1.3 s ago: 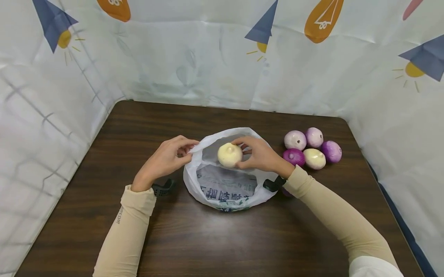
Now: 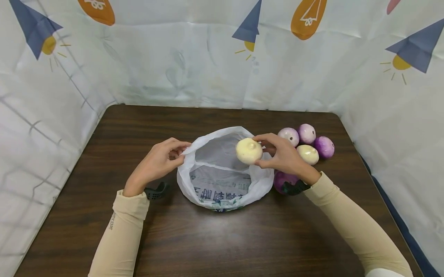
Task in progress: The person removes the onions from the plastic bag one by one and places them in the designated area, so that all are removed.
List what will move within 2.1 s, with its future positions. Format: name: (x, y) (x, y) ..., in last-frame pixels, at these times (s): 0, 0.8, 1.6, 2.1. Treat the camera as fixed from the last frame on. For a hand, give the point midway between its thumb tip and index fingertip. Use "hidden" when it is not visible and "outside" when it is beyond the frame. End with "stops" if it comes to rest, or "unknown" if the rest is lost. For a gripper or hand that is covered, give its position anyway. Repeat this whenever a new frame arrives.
pale yellow peeled onion: (248, 151) (271, 149) (297, 153) (309, 164)
right hand: (248, 153) (271, 152) (298, 157) (311, 167)

